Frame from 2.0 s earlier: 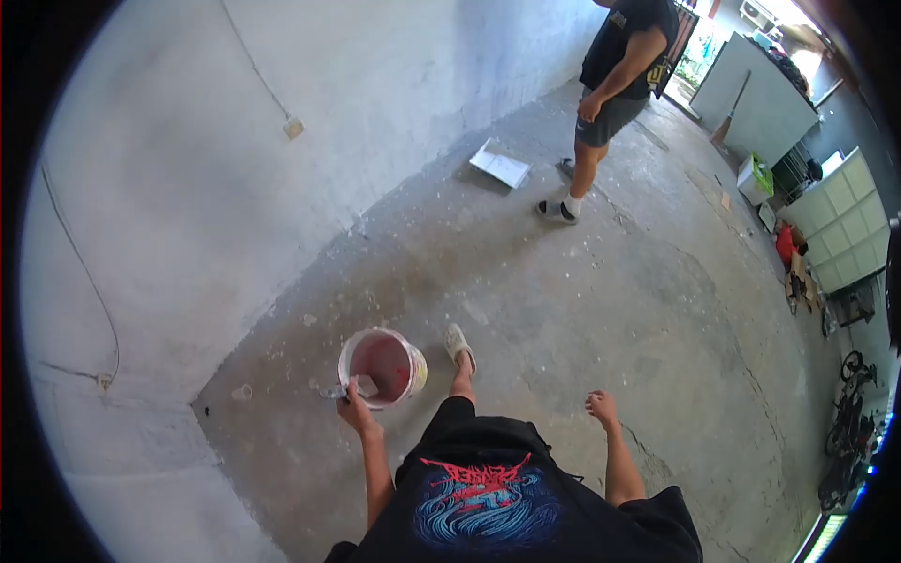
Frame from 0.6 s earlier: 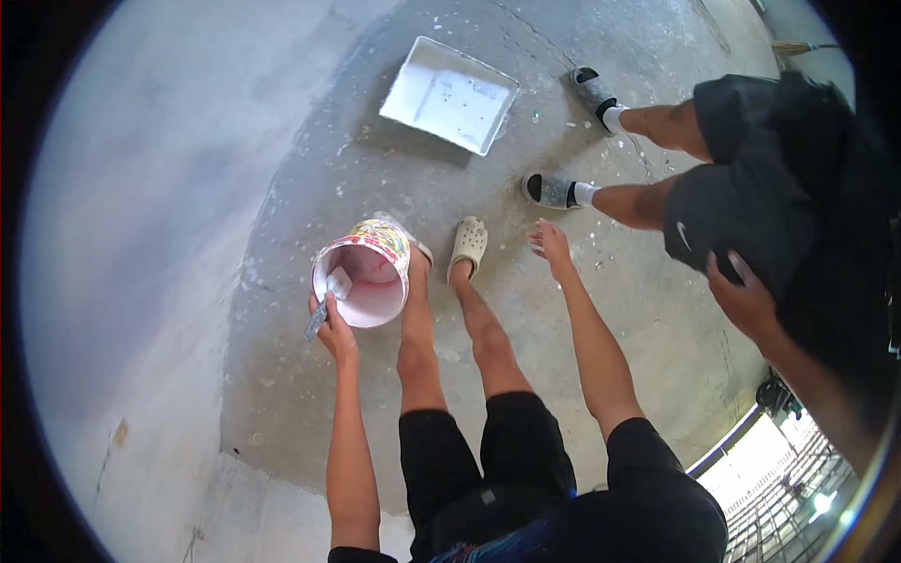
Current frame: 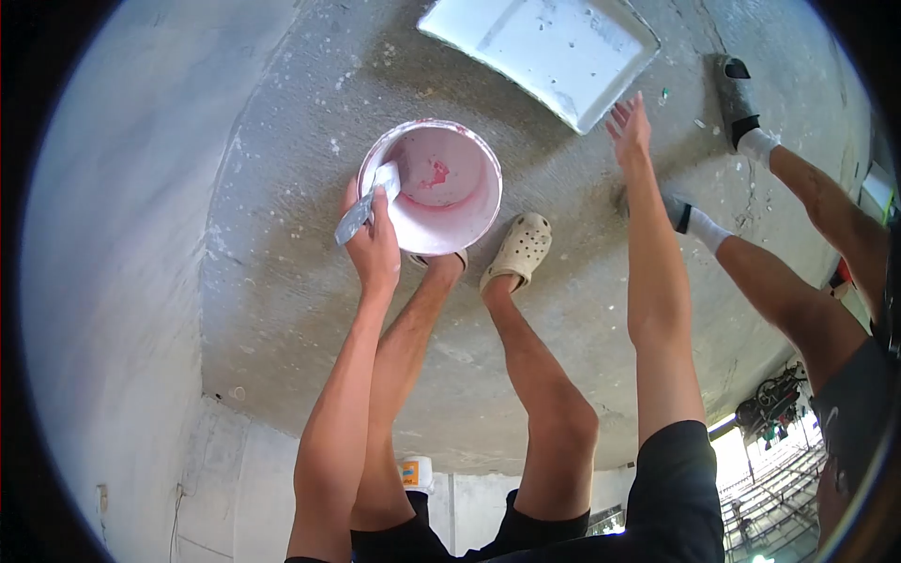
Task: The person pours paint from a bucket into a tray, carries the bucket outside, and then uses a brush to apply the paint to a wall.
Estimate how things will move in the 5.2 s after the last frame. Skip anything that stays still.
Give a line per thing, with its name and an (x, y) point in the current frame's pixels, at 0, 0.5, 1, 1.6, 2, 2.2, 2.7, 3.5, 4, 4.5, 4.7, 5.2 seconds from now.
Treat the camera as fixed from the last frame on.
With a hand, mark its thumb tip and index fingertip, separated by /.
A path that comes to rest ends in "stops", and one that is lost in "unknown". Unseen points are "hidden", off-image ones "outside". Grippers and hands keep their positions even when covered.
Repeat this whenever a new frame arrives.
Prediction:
white and pink paint bucket: (431, 187) (399, 151) (399, 149) (408, 154) (458, 122) (492, 108) (535, 106) (527, 104) (487, 98) (304, 239) (268, 285) (296, 407)
paintbrush with grey handle: (372, 200) (351, 166) (350, 166) (359, 172) (387, 133) (395, 112) (403, 107) (395, 101) (357, 123) (256, 267) (235, 316) (261, 440)
white paint tray: (542, 49) (540, 38) (545, 41) (586, 52) (672, 46) (748, 45) hidden hidden (802, 49) (640, 68) (582, 77) (588, 103)
left hand: (379, 191)/(371, 176) (348, 161)/(344, 152) (350, 159)/(345, 150) (360, 165)/(356, 154) (395, 119)/(380, 114) (411, 92)/(388, 90) (428, 81)/(414, 88) (421, 80)/(399, 64) (376, 96)/(353, 68) (251, 267)/(239, 254) (229, 318)/(216, 309) (252, 457)/(232, 433)
right hand: (639, 95)/(626, 103) (637, 73)/(611, 67) (651, 71)/(628, 70) (701, 93)/(672, 90) (785, 117)/(750, 108) (841, 144)/(804, 125) unknown

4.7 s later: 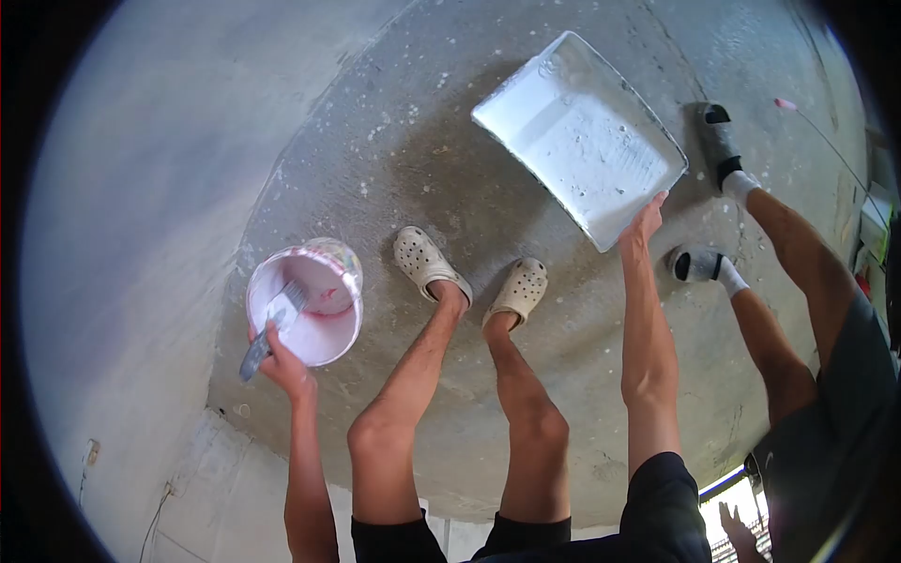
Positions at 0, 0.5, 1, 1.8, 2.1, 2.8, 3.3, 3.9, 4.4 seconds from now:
white and pink paint bucket: (307, 301) (322, 399) outside outside outside hidden hidden hidden hidden
paintbrush with grey handle: (275, 322) (284, 424) outside outside outside hidden hidden hidden hidden
white paint tray: (580, 141) (587, 164) stops
left hand: (269, 322)/(257, 314) (274, 436)/(257, 417) unknown
right hand: (664, 194)/(643, 187) (655, 238)/(631, 236) outside unknown

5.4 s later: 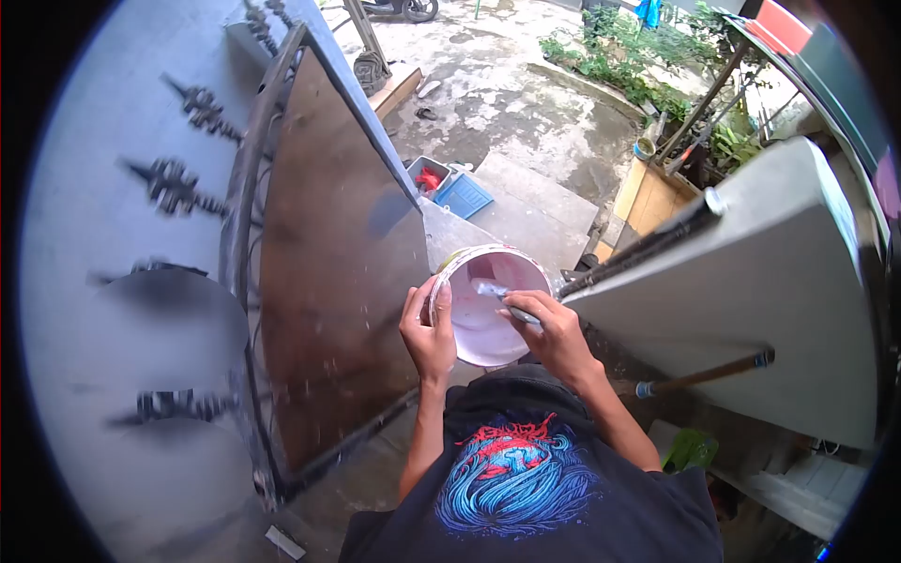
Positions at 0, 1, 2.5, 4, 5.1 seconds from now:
white and pink paint bucket: (489, 304) (556, 48) (531, 24) outside outside
paintbrush with grey handle: (507, 300) (588, 58) (540, 16) outside outside
left hand: (444, 287)/(440, 279) (533, 33)/(528, 33) (519, 20)/(517, 20) outside outside
right hand: (510, 319)/(510, 303) (616, 60)/(613, 66) (547, 17)/(546, 17) outside outside

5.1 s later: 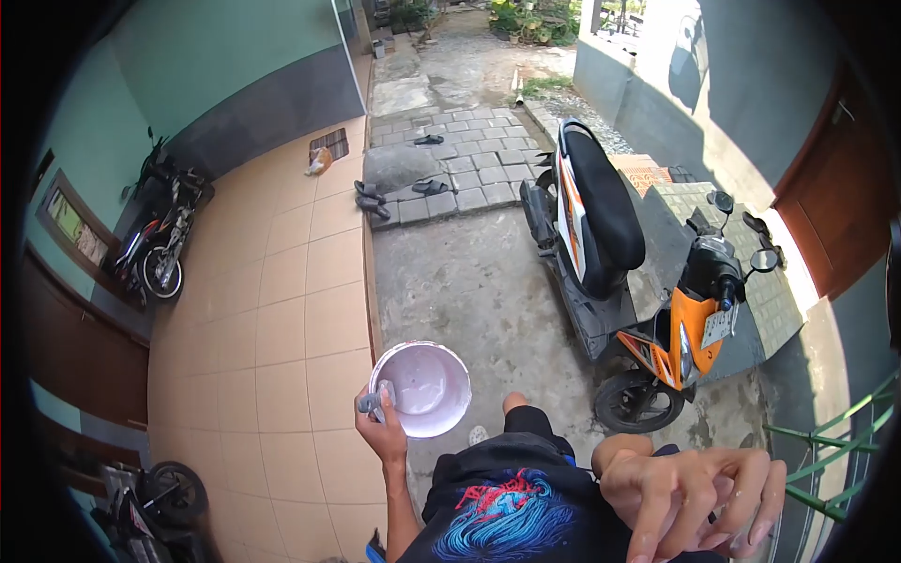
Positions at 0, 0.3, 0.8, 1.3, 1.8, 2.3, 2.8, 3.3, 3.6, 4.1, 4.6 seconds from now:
white and pink paint bucket: (420, 390) (423, 267) (415, 139) (429, 76) (442, 46) (443, 33) (460, 23) (462, 16) (462, 9) stops
paintbrush with grey handle: (377, 400) (387, 272) (392, 140) (412, 74) (429, 44) (433, 32) (451, 22) (454, 15) (454, 9) stops
left hand: (383, 391)/(376, 382) (392, 263)/(385, 259) (394, 135)/(390, 137) (415, 72)/(411, 74) (431, 42)/(427, 45) (435, 30)/(432, 32) (452, 21)/(450, 23) (455, 13)/(453, 15) (455, 7)/(453, 9) stops
right hand: outside/(752, 559) (627, 200)/(606, 166) (498, 27)/(488, 22) (475, 12)/(473, 13) (481, 24)/(481, 26) (472, 20)/(472, 22) (477, 17)/(477, 18) (480, 12)/(480, 14) (485, 13)/(484, 14) (486, 9)/(486, 10) (477, 2)/(477, 3)

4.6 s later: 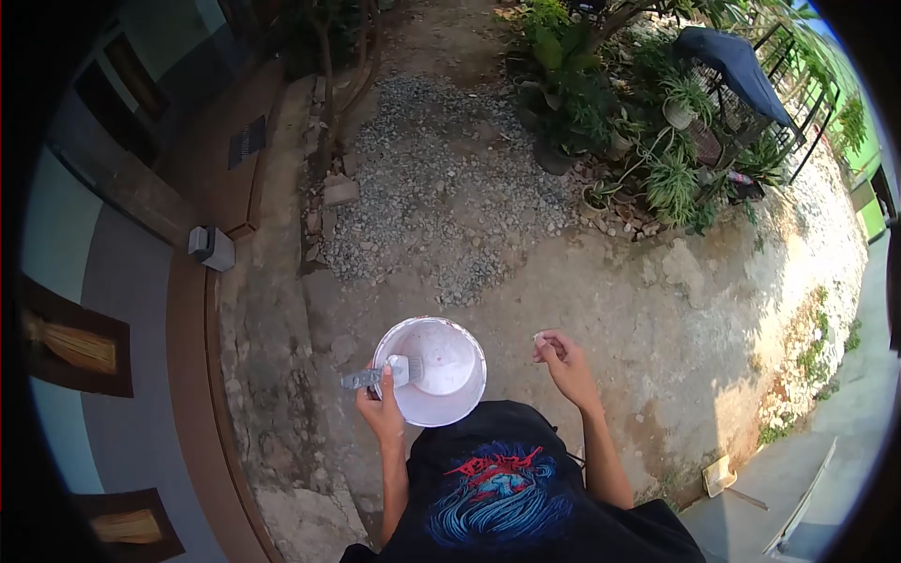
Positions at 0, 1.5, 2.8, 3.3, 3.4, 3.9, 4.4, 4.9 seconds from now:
white and pink paint bucket: (431, 372) (438, 10) outside outside outside outside outside outside
paintbrush with grey handle: (387, 373) (420, 9) outside outside outside outside outside outside
left hand: (384, 367)/(375, 360) (423, 6)/(417, 10) outside outside outside outside outside outside
right hand: (540, 342)/(535, 341) (482, 4)/(483, 8) outside outside outside outside outside outside

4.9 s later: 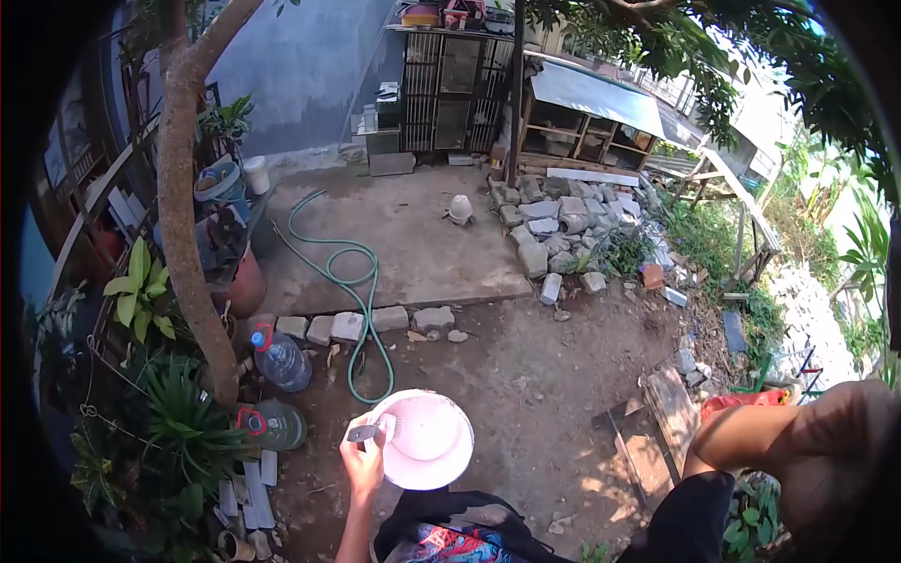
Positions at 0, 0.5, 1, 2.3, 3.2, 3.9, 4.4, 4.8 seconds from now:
white and pink paint bucket: (421, 439) (426, 233) (421, 139) (336, 70) (292, 78) (289, 80) (283, 79) (277, 79)
paintbrush with grey handle: (376, 429) (395, 226) (406, 125) (354, 66) (304, 77) (310, 60) stops
left hand: (384, 426)/(375, 416) (401, 224)/(396, 222) (406, 136)/(403, 133) (324, 68)/(323, 72) (283, 77)/(282, 80) (279, 79)/(280, 82) (274, 78)/(275, 80) (269, 78)/(270, 80)
right hand: (804, 399)/(846, 344) (446, 158)/(438, 142) (408, 119)/(403, 116) (369, 59)/(368, 61) (310, 75)/(311, 79) (311, 63)/(310, 67) stops

